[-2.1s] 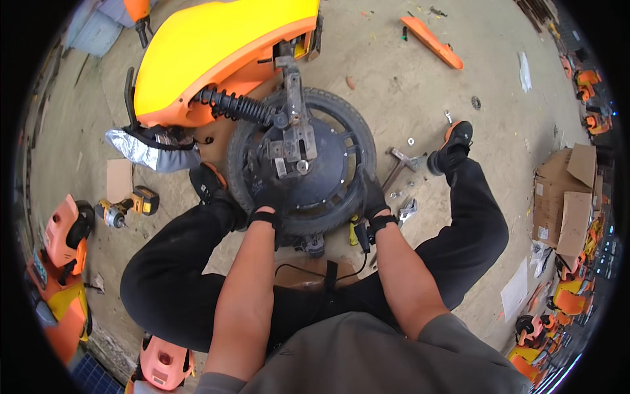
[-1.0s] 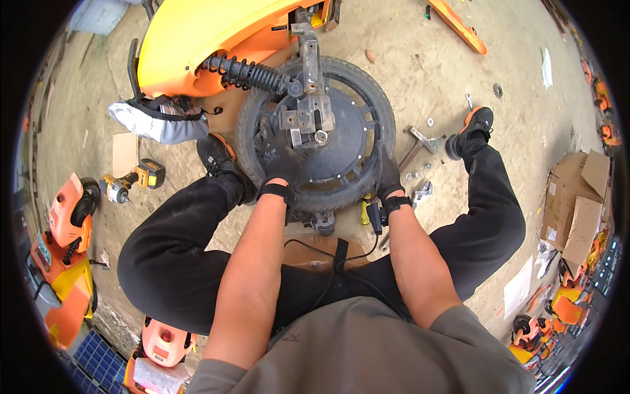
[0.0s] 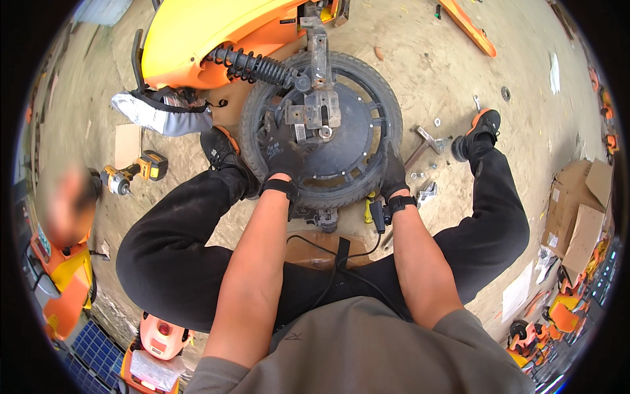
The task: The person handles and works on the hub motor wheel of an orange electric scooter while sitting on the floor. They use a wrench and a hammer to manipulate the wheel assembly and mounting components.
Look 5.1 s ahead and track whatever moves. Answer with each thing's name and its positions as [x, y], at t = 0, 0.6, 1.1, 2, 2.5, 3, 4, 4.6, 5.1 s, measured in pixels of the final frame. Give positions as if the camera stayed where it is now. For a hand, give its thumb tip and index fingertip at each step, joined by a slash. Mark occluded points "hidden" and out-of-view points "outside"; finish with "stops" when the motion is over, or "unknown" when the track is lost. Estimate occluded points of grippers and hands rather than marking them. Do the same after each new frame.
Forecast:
left hand: [316, 143]/[294, 111] [308, 136]/[292, 107] [314, 137]/[291, 107] [313, 141]/[293, 114] [303, 143]/[273, 114] [298, 139]/[285, 124] [283, 138]/[270, 125] [249, 158]/[252, 153] [264, 154]/[258, 146]
right hand: [384, 147]/[377, 147] [384, 150]/[377, 149] [385, 148]/[379, 148] [371, 151]/[374, 152] [385, 141]/[376, 149] [382, 139]/[372, 150] [371, 139]/[372, 148] [383, 141]/[370, 145] [370, 151]/[377, 144]

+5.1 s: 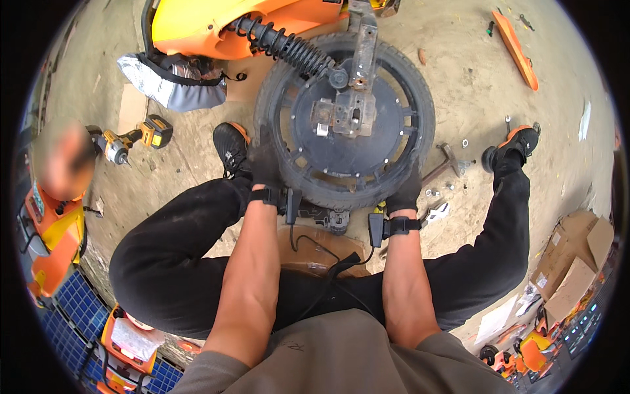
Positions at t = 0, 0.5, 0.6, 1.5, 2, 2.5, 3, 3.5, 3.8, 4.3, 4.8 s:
left hand: [280, 141]/[275, 131] [278, 137]/[272, 122] [279, 138]/[272, 122] [281, 134]/[276, 114] [315, 139]/[319, 133] [346, 123]/[358, 116] [347, 127]/[358, 113] [353, 123]/[361, 116] [354, 125]/[360, 116] [354, 125]/[362, 115] [320, 106]/[356, 109]
right hand: [393, 162]/[401, 156] [392, 160]/[404, 151] [392, 159]/[404, 151] [417, 150]/[406, 148] [420, 142]/[404, 146] [415, 140]/[402, 145] [415, 142]/[401, 146] stops

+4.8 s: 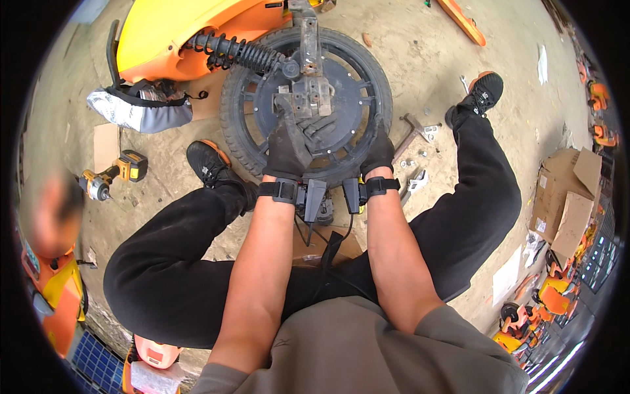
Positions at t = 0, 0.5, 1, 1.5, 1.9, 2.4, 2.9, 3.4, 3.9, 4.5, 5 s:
silver slotted axle plate: [430, 132] [430, 132] [430, 132] [430, 123] [430, 115] [430, 106] [342, 95] [315, 91] stops
left hand: [280, 100]/[314, 97] [276, 99]/[305, 95] [263, 105]/[290, 101] [279, 103]/[305, 100] [278, 105]/[305, 100] [286, 97]/[316, 95] [290, 99]/[318, 95] [287, 96]/[320, 93] [291, 98]/[321, 100] stops
right hand: [382, 119]/[367, 125] [384, 122]/[366, 125] [409, 140]/[408, 142] [427, 127]/[435, 136] [430, 136]/[430, 135] [434, 113]/[437, 103] [364, 101]/[361, 96] [332, 104]/[333, 95] [333, 103]/[337, 98] [334, 104]/[334, 100] [332, 103]/[332, 101]

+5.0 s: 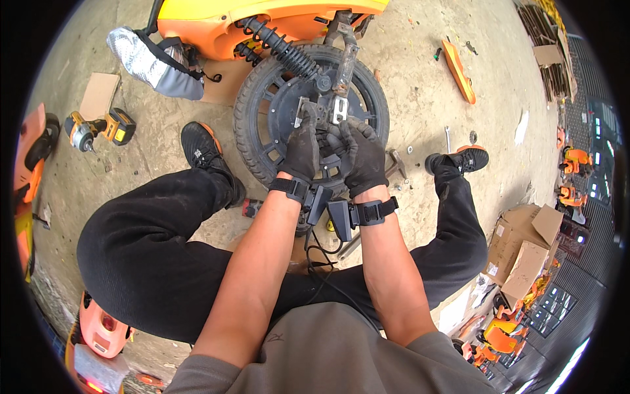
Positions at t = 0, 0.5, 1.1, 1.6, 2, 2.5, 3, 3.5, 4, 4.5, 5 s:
right hand: [345, 123]/[344, 122] [347, 122]/[345, 121] [346, 125]/[346, 123] [337, 130]/[344, 123] [335, 132]/[349, 114] [333, 130]/[347, 108] [331, 132]/[337, 109] [336, 129]/[334, 108] [333, 131]/[348, 105] [333, 135]/[348, 123] [334, 132]/[347, 125]

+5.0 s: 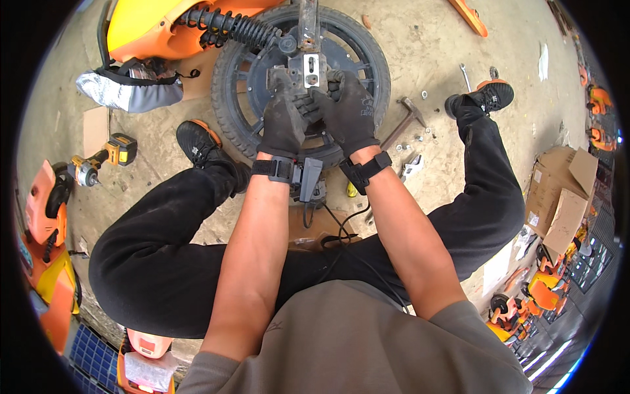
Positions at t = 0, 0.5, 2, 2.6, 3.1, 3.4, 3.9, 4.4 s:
left hand: [285, 81]/[310, 80] [302, 91]/[308, 87] [304, 88]/[309, 87] [301, 88]/[311, 87] [301, 89]/[311, 88] [299, 92]/[310, 88] [292, 90]/[308, 86] [296, 98]/[312, 91]
right hand: [321, 92]/[334, 81] [313, 95]/[329, 80] [316, 90]/[329, 83] [314, 92]/[325, 84] [314, 92]/[326, 69] stops

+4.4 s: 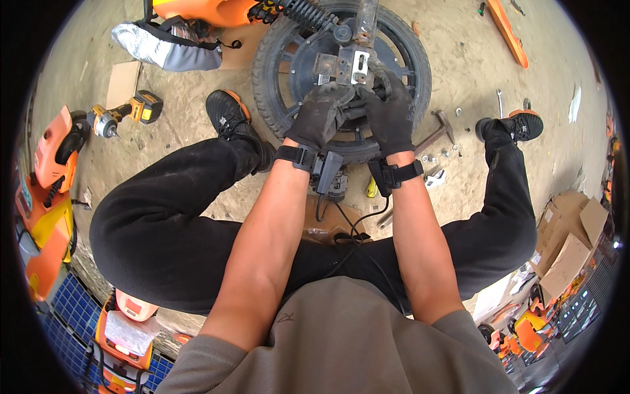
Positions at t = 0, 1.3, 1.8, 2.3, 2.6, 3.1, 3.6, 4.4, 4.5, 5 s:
left hand: [338, 88]/[355, 84] [341, 82]/[355, 79] [348, 87]/[357, 82] [349, 87]/[355, 83] stops

